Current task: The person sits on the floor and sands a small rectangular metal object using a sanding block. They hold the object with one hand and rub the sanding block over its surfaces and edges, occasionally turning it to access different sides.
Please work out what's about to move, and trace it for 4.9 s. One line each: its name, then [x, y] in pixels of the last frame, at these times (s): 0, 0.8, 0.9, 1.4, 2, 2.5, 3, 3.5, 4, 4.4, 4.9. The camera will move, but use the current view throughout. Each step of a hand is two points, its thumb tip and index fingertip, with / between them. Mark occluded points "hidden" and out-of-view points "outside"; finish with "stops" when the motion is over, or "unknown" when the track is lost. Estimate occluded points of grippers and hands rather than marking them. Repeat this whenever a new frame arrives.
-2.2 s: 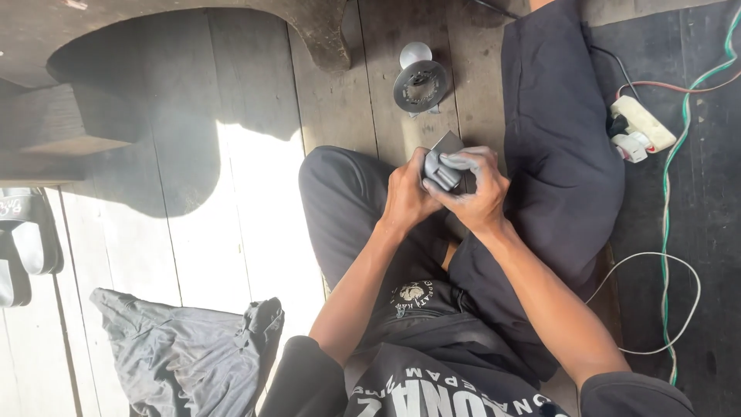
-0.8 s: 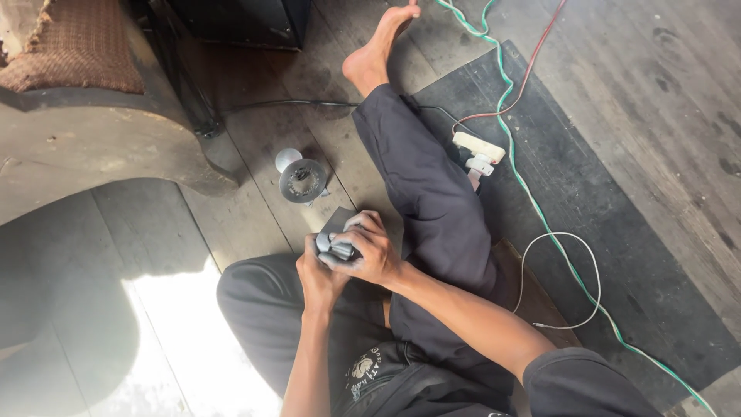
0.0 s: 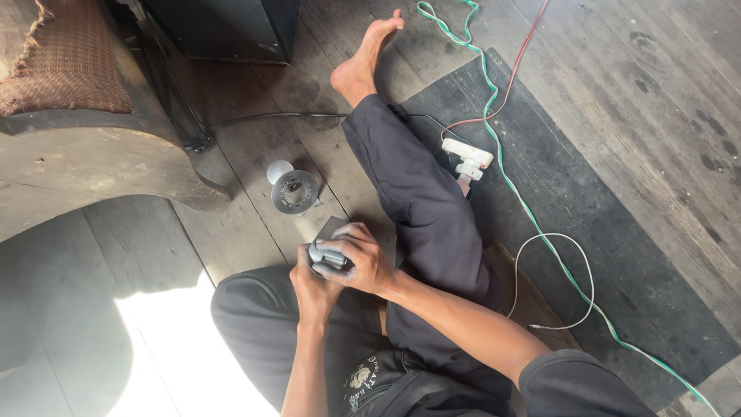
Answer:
gray rectangular metal casing: [329, 246] [330, 247] [328, 248] [320, 252] [320, 259] stops
small dark sanding block: hidden hidden hidden [339, 260] [337, 268] [335, 249] [333, 257] [330, 264] [321, 249] [323, 261] [330, 272]
left hand: [344, 262]/[323, 261] [347, 263]/[323, 261] [347, 264]/[322, 263] [338, 271]/[303, 268] [336, 285]/[291, 270] [327, 269]/[282, 271] [329, 274]/[290, 272] [330, 275]/[289, 271] [332, 275]/[289, 273] stops
right hand: [315, 262]/[320, 249] [315, 263]/[317, 248] [315, 267]/[314, 250] [324, 280]/[310, 252] [319, 283]/[310, 258] [321, 254]/[318, 245] [321, 270]/[310, 252] [316, 284]/[302, 261] [313, 267]/[309, 245] [313, 278]/[307, 259] [314, 288]/[309, 266]

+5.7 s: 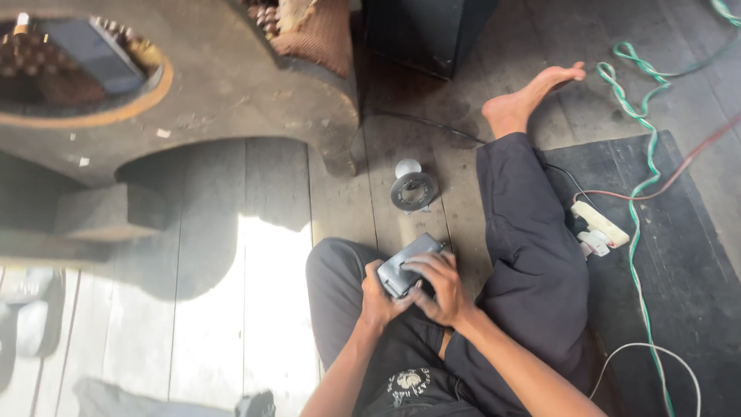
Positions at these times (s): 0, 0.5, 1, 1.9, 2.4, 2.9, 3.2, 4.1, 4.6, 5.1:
gray rectangular metal casing: [409, 265] [408, 267] [406, 266] [418, 284] [432, 289] [431, 287] [441, 280] [394, 250] [401, 247] [400, 260]
small dark sanding block: [424, 281] [426, 258] [420, 261] [427, 278] [450, 235] [458, 222] [458, 230] hidden hidden [429, 230]
left hand: [416, 290]/[383, 266] [420, 286]/[385, 265] [418, 284]/[385, 263] [431, 311]/[406, 284] [429, 337]/[434, 318] [439, 315]/[429, 324] [440, 319]/[442, 324] [400, 309]/[402, 308] [402, 306]/[399, 310] [411, 286]/[379, 267]
right hand: [407, 291]/[403, 270] [419, 258]/[417, 247] [413, 269]/[409, 249] [420, 290]/[410, 269] [438, 238]/[435, 232] [446, 222]/[444, 221] [446, 229]/[446, 228] [388, 282]/[385, 274] [394, 286]/[394, 275] [426, 230]/[426, 223]

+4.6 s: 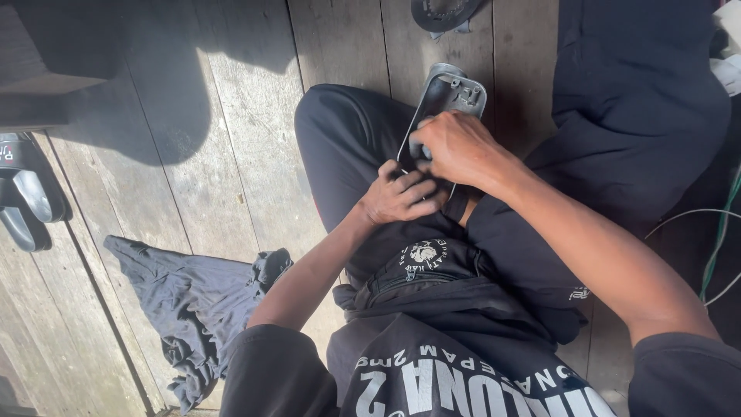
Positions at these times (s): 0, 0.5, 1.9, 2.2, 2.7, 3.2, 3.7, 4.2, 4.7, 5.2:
gray rectangular metal casing: [443, 114] [441, 136] [432, 125] [435, 128] [437, 130] [435, 130] [437, 133] stops
small dark sanding block: hidden [492, 88] [475, 114] [483, 103] [483, 98] [491, 84] [482, 103] [479, 103] [444, 138] [450, 136]
left hand: [440, 199]/[435, 201] [453, 174]/[410, 147] [445, 153]/[398, 136] [448, 157]/[399, 137] [448, 160]/[402, 141] [448, 160]/[398, 138] [449, 162]/[403, 142] [451, 166]/[404, 145] [435, 158]/[404, 146] [442, 165]/[406, 146]
right hand: [429, 169]/[430, 155] [487, 88]/[488, 75] [477, 109]/[451, 108] [475, 98]/[460, 86] [469, 94]/[470, 66] [461, 84]/[487, 76] [468, 94]/[472, 88] [462, 98]/[467, 88] [421, 159]/[431, 121] [430, 157]/[437, 117]

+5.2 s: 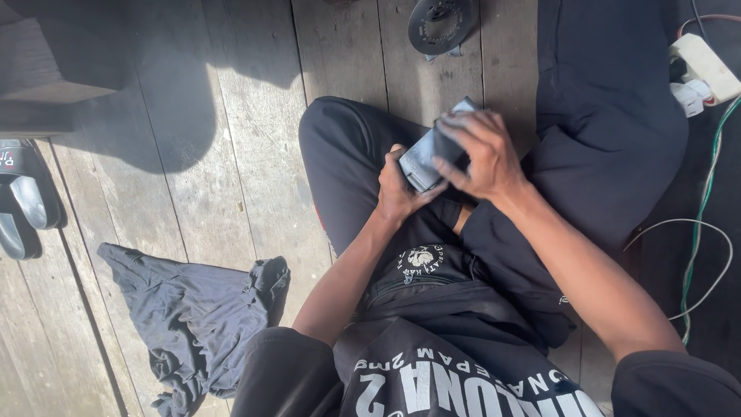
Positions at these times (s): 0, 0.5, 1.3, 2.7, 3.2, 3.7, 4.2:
small dark sanding block: [449, 146] [467, 119] [467, 124] [468, 142] [457, 183] [457, 183] [468, 146]
right hand: [432, 165]/[437, 129] [445, 122]/[456, 102] [446, 129]/[457, 115] [445, 148]/[454, 124] [427, 195]/[437, 163] [426, 193]/[443, 169] [423, 189]/[459, 133]

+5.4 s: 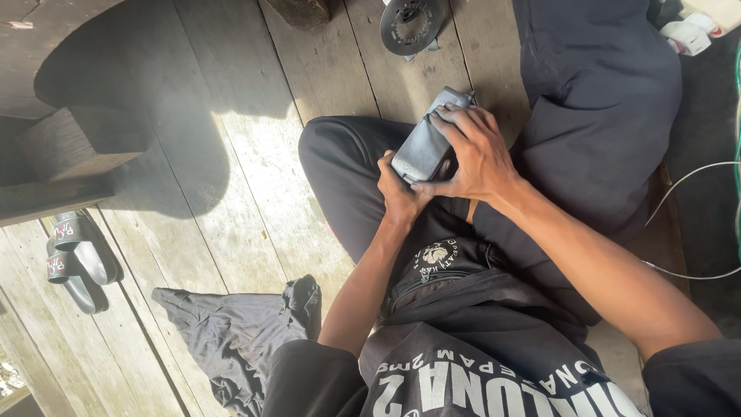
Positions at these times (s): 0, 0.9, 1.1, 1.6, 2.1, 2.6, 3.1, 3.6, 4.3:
small dark sanding block: [443, 130] [440, 140] [433, 164] [412, 173] [422, 189] [407, 178] [401, 179] [443, 172] [451, 155]
left hand: [430, 173]/[402, 159] [440, 181]/[408, 164] [439, 182]/[408, 166] [430, 176]/[406, 166] [432, 176]/[405, 167] [432, 176]/[403, 166] [428, 176]/[402, 168] [435, 174]/[406, 157] [450, 175]/[422, 160]
right hand: [413, 188]/[434, 120] [423, 199]/[426, 134] [420, 195]/[418, 160] [403, 184]/[397, 169] [412, 197]/[417, 192] [395, 189]/[394, 175] [392, 192]/[390, 175] [415, 171]/[420, 168] [429, 160]/[435, 146]

